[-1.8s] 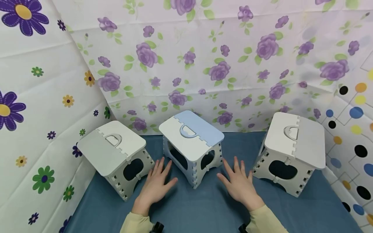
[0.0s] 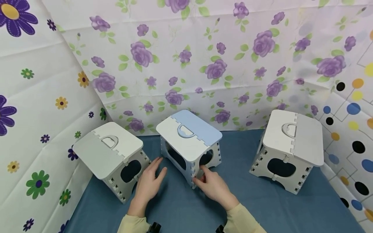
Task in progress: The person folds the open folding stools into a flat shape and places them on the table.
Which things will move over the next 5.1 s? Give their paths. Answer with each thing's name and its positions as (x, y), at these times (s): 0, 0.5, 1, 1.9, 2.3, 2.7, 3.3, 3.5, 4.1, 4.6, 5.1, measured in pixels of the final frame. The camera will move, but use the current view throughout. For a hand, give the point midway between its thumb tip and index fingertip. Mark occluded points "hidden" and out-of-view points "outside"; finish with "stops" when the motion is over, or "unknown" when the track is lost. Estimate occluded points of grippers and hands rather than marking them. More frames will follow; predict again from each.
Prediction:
blue and white folding stool: (189, 146) (189, 146) (189, 146) (191, 149) (194, 148) (195, 148) (197, 148) (198, 149) stops
left hand: (163, 161) (163, 161) (163, 161) (163, 161) (163, 161) (163, 158) (169, 152) (169, 153) (167, 151) (170, 151) (172, 152)
right hand: (193, 172) (193, 173) (193, 174) (197, 177) (201, 177) (204, 174) (211, 172) (211, 172) (211, 173) (214, 171) (214, 170)

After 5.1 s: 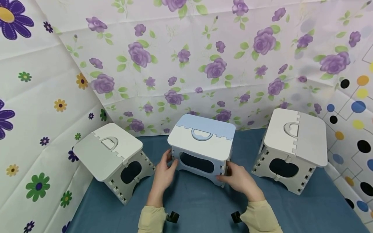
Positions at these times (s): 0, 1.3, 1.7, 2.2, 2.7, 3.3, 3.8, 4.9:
left hand: (172, 153) (174, 153) (177, 155) (179, 159) (180, 160) (184, 165) stops
right hand: (215, 171) (218, 169) (221, 163) (222, 161) (220, 166) stops

